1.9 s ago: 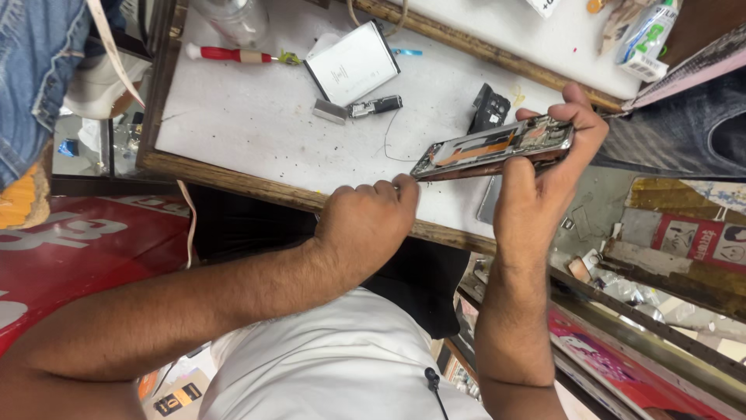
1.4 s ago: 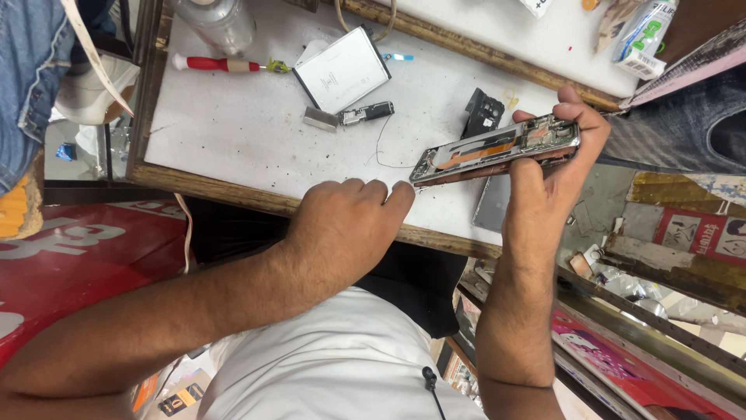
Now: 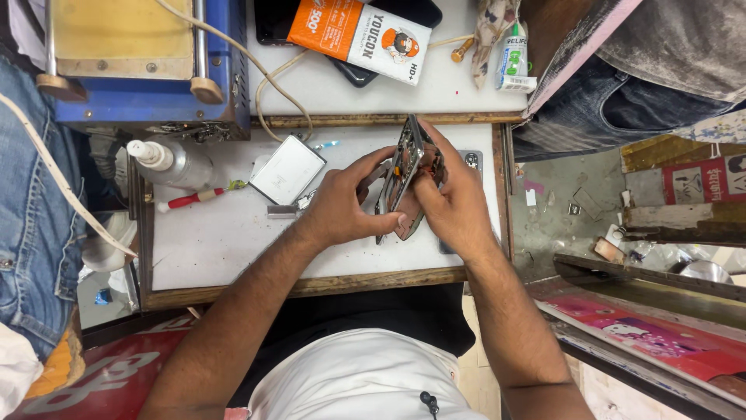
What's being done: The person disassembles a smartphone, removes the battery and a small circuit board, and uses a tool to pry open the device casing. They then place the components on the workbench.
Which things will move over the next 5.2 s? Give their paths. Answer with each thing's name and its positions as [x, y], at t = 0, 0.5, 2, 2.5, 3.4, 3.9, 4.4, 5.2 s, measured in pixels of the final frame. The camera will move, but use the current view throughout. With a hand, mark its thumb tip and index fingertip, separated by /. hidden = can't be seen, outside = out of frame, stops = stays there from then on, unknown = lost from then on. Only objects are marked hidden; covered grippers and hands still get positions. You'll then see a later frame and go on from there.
opened smartphone chassis with orange flex cable: [399, 175] [401, 177] [377, 171] [361, 173] [421, 174] [420, 179] [370, 191] [374, 213]
copper-backed display panel: [420, 192] [419, 188] [416, 159] [412, 155] hidden hidden [404, 184] [408, 200]
curved metal tweezers: [375, 176] [374, 179] [351, 179] hidden hidden hidden [260, 213] [260, 213]
left hand: [399, 222]/[391, 148] [405, 223]/[392, 147] [387, 213]/[377, 142] [358, 205]/[373, 175] [357, 197]/[348, 164] [329, 225]/[297, 177] [392, 244]/[349, 165] [389, 245]/[389, 189]
right hand: [422, 174]/[421, 119] [411, 159]/[411, 147] [394, 214]/[462, 157] [400, 207]/[400, 203] [403, 219]/[399, 200] [396, 229]/[392, 210] [407, 231]/[419, 171] [396, 196]/[393, 178]

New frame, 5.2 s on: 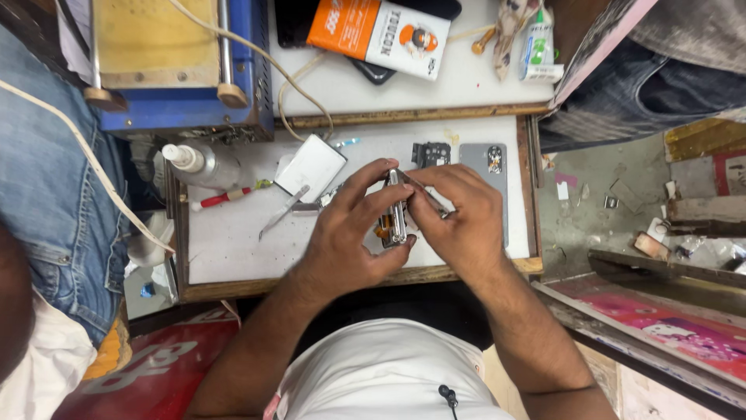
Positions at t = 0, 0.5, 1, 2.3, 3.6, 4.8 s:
opened smartphone chassis with orange flex cable: [393, 210] [388, 216] [396, 216] [396, 216] [386, 220] [373, 255]
copper-backed display panel: [427, 196] [425, 192] [430, 194] [431, 180] [407, 172] [420, 184]
left hand: [408, 241]/[407, 186] [409, 262]/[403, 198] [418, 263]/[410, 196] [419, 268]/[410, 200] [412, 253]/[388, 202] [389, 296]/[332, 246]
right hand: [414, 192]/[411, 175] [408, 186]/[404, 171] [408, 184]/[411, 174] [404, 167]/[411, 162] [402, 155]/[405, 152] [431, 130]/[436, 126]

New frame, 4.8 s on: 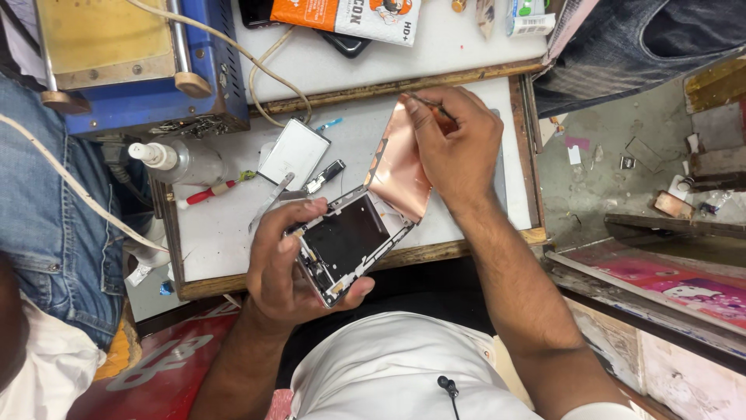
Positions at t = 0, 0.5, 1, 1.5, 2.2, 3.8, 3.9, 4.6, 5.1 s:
opened smartphone chassis with orange flex cable: [347, 241] [352, 231] [349, 176] [348, 192] [341, 212] [298, 207] [295, 206] [318, 195] [356, 168]
copper-backed display panel: [403, 161] [389, 169] [385, 147] [370, 159] [396, 146] [461, 15] [457, 30] stops
left hand: [372, 283]/[295, 236] [384, 260]/[329, 210] [396, 204]/[321, 123] [369, 211]/[316, 139] [372, 236]/[309, 155] [239, 167]/[289, 114] [231, 165]/[287, 116] [257, 151]/[319, 112] [385, 147]/[324, 91]
right hand: [409, 101]/[415, 96] [388, 117]/[393, 111] [385, 191]/[407, 121] [378, 181]/[384, 134] [396, 168]/[414, 122] outside [539, 54]/outside [466, 325]/[468, 314] [445, 276]/[436, 236]

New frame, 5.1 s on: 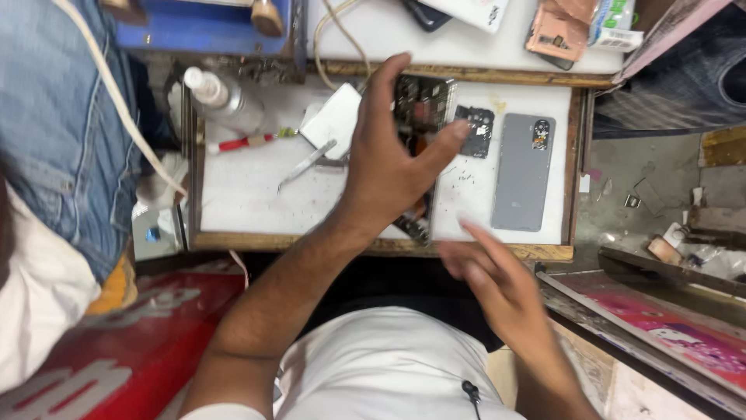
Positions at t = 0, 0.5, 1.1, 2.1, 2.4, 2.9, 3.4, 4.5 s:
opened smartphone chassis with orange flex cable: [422, 146] [439, 137] [450, 137] [398, 165] [393, 164] [395, 159] stops
left hand: [461, 130]/[406, 58] [368, 164]/[368, 133] [395, 205]/[398, 169] [365, 214]/[366, 187] [361, 211]/[361, 187] [369, 205]/[361, 179] [378, 227]/[373, 209] [384, 228]/[376, 204]
right hand: [475, 275]/[471, 233] [464, 197]/[428, 181] [477, 202]/[442, 196] [409, 226]/[407, 213] [432, 219]/[428, 215] [508, 263]/[515, 254] [427, 265]/[419, 246] [425, 199]/[422, 188]

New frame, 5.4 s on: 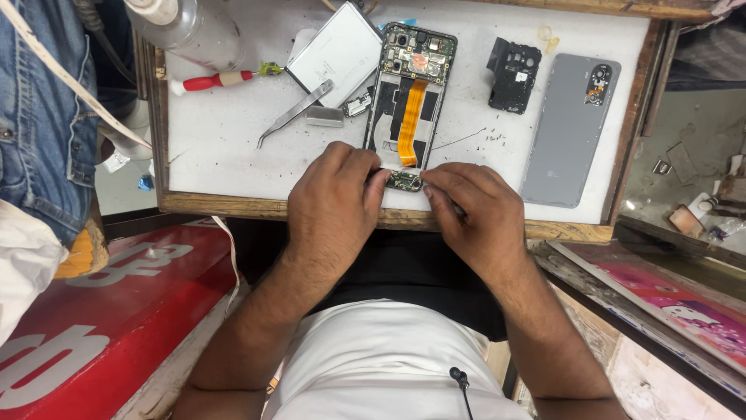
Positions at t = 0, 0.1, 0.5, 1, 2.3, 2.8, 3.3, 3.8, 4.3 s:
small grey metal blade: [325, 117] [325, 117] [325, 117] [325, 117] [332, 118] [336, 135] [350, 139] [364, 143] [379, 147]
left hand: [387, 179]/[372, 166] [384, 179]/[375, 163] [378, 193]/[375, 174] [387, 191]/[377, 174] [322, 131]/[315, 105] [328, 150]/[321, 141] [383, 165]/[391, 152] [393, 175]/[385, 157] [375, 182]/[379, 166]
right hand: [428, 190]/[428, 176] [431, 188]/[426, 173] [414, 195]/[413, 168] [414, 196]/[414, 167] [408, 190]/[413, 172] [409, 188]/[414, 172] [407, 189]/[415, 172] [409, 191]/[416, 174] [413, 192]/[414, 174]

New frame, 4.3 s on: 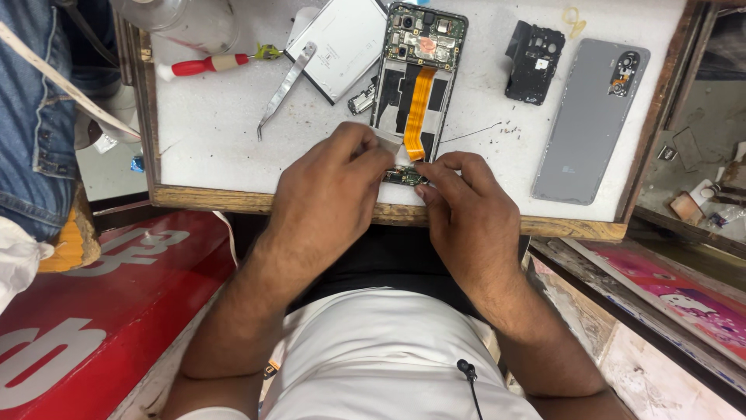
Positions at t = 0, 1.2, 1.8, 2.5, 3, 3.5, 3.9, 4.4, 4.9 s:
left hand: [382, 178]/[386, 161] [401, 174]/[388, 159] [390, 180]/[386, 168] [394, 178]/[387, 164] [390, 179]/[386, 165] [389, 186]/[388, 165] [385, 183]/[390, 163] [391, 174]/[390, 170] [398, 170]/[386, 160]
right hand: [422, 188]/[423, 169] [418, 186]/[422, 168] [426, 175]/[422, 163] stops

